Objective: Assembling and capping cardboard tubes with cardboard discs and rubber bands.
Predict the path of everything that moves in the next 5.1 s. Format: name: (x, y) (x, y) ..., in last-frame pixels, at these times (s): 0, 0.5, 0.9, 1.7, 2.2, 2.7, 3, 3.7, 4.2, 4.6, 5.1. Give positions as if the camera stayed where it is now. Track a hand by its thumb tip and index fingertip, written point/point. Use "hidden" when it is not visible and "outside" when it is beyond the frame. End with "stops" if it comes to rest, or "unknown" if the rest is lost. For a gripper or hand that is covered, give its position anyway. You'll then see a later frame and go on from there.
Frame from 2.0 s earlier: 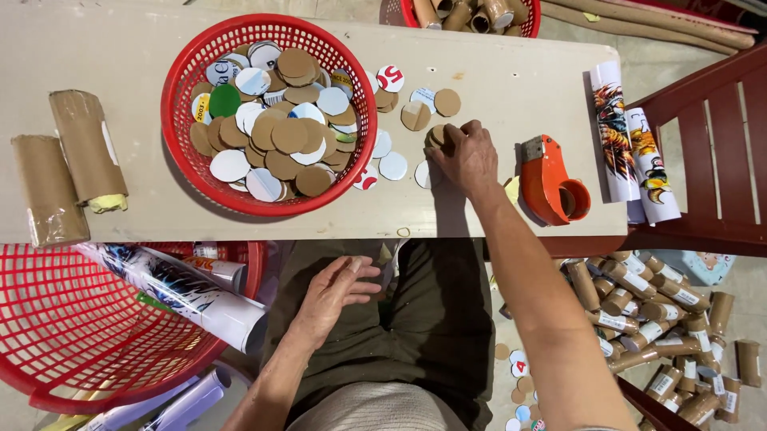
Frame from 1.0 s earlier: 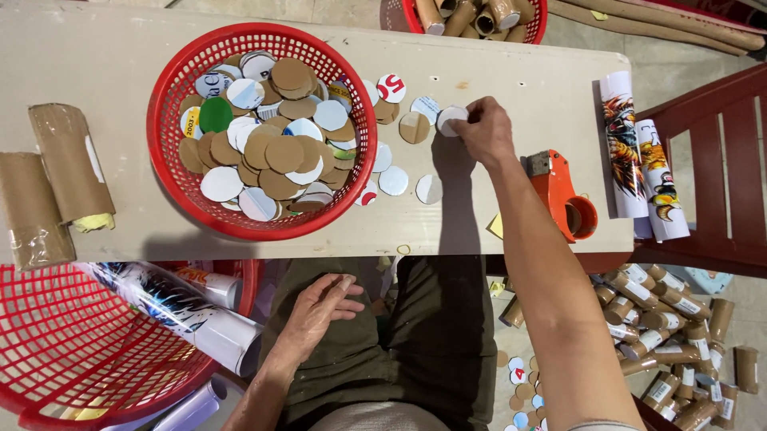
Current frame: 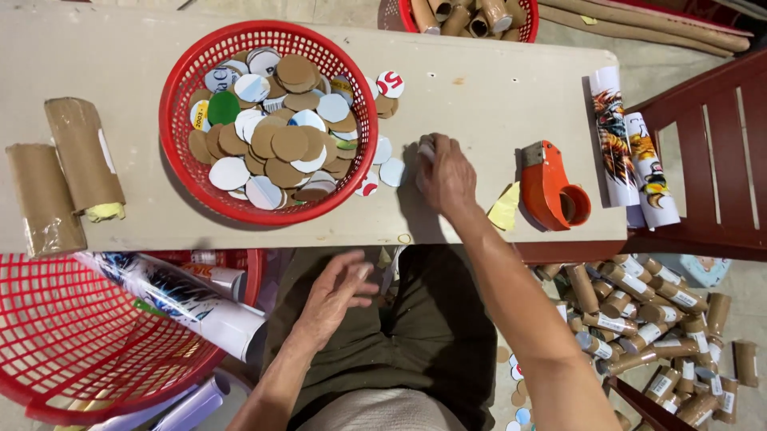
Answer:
stack of brown and white cardboard discs: (427, 148) (353, 275) (362, 289) (357, 299) (358, 288) (328, 237) (304, 166) (293, 162) (277, 171) (289, 169) hidden
left hand: (360, 267)/(363, 254) (358, 275)/(356, 250) (346, 258)/(367, 260) (342, 262)/(358, 252) (351, 280)/(365, 270) (339, 229)/(340, 217) (285, 160)/(308, 152) (273, 157)/(295, 151) (263, 158)/(286, 154) (283, 161)/(291, 156) (284, 160)/(237, 126)
right hand: (425, 161)/(432, 138) (361, 303)/(376, 256) (366, 321)/(370, 278) (356, 330)/(365, 282) (353, 319)/(364, 269) (357, 229)/(364, 226) (352, 134)/(347, 143) (335, 123)/(342, 124) (327, 141)/(333, 162) (307, 160)/(314, 168) (413, 174)/(417, 161)

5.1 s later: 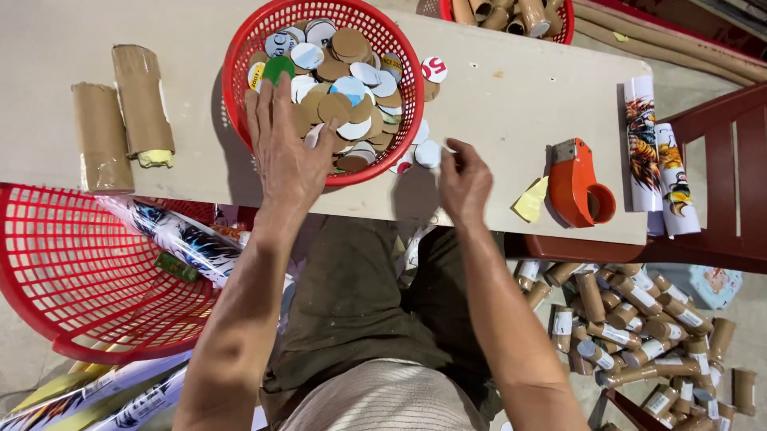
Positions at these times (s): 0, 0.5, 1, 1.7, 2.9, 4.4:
small red basket of cardboard discs: (322, 91) (328, 90) (297, 68) stops
bunch of white, grey and brown discs: (428, 154) (437, 154) (428, 158) (438, 160) (417, 202) (358, 239)
left hand: (328, 116)/(288, 78) (369, 166)/(371, 170) (381, 172)/(369, 154) (416, 176)/(417, 144) (412, 183)/(427, 181) (355, 234)/(354, 226)
right hand: (443, 150)/(448, 139) (447, 170)/(466, 148) (427, 167)/(443, 153) (434, 153)/(437, 149) (438, 195)/(435, 191) (374, 248)/(382, 228)

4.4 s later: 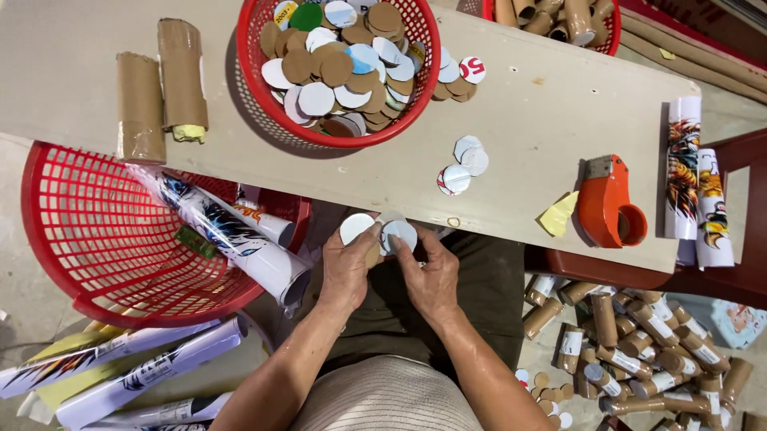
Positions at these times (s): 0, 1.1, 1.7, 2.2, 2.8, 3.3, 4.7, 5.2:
small red basket of cardboard discs: (338, 59) (349, 71) (389, 103) stops
bunch of white, grey and brown discs: (378, 233) (348, 233) (401, 207) (375, 213) (375, 232) (363, 190) hidden hidden
small stack of white printed discs: (465, 164) (465, 164) (465, 164) (465, 164) (465, 164) (465, 164) (482, 159) (454, 180)
left hand: (375, 228)/(375, 220) (354, 227)/(354, 217) (404, 206)/(402, 194) (390, 197)/(391, 196) (381, 202)/(385, 204) (361, 184)/(362, 154) (429, 233)/(420, 194) unknown
right hand: (394, 244)/(404, 225) (409, 135)/(411, 138) (459, 199)/(476, 182) (437, 169)/(434, 166) (427, 154)/(427, 152) (423, 194)/(426, 181) (473, 173)/(500, 156) (450, 193)/(465, 160)

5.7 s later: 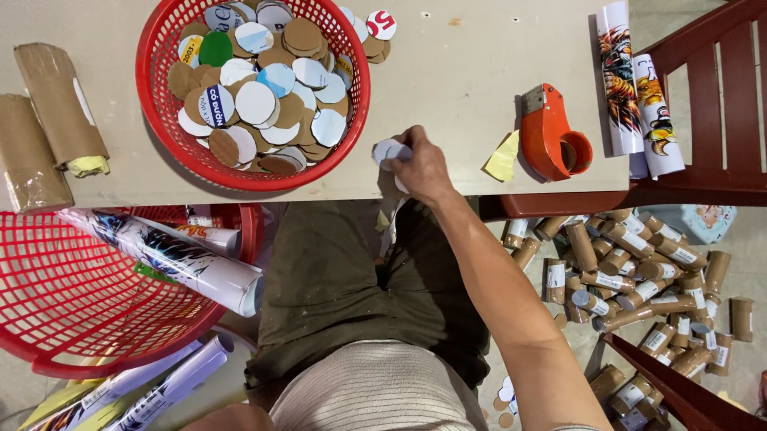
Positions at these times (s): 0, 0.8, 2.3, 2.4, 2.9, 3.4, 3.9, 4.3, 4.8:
small stack of white printed discs: (391, 156) (372, 275) (308, 229) (300, 225) (263, 231) (258, 197) hidden hidden hidden
white and pale blue cardboard disc: hidden hidden hidden hidden hidden hidden hidden (371, 66) (405, 119)
right hand: (387, 166)/(403, 143) (363, 268)/(373, 245) (332, 227)/(337, 216) (337, 213)/(340, 204) (301, 203)/(302, 191) (371, 125)/(375, 103) (352, 74)/(342, 27) (366, 96)/(360, 68) (409, 134)/(409, 119)

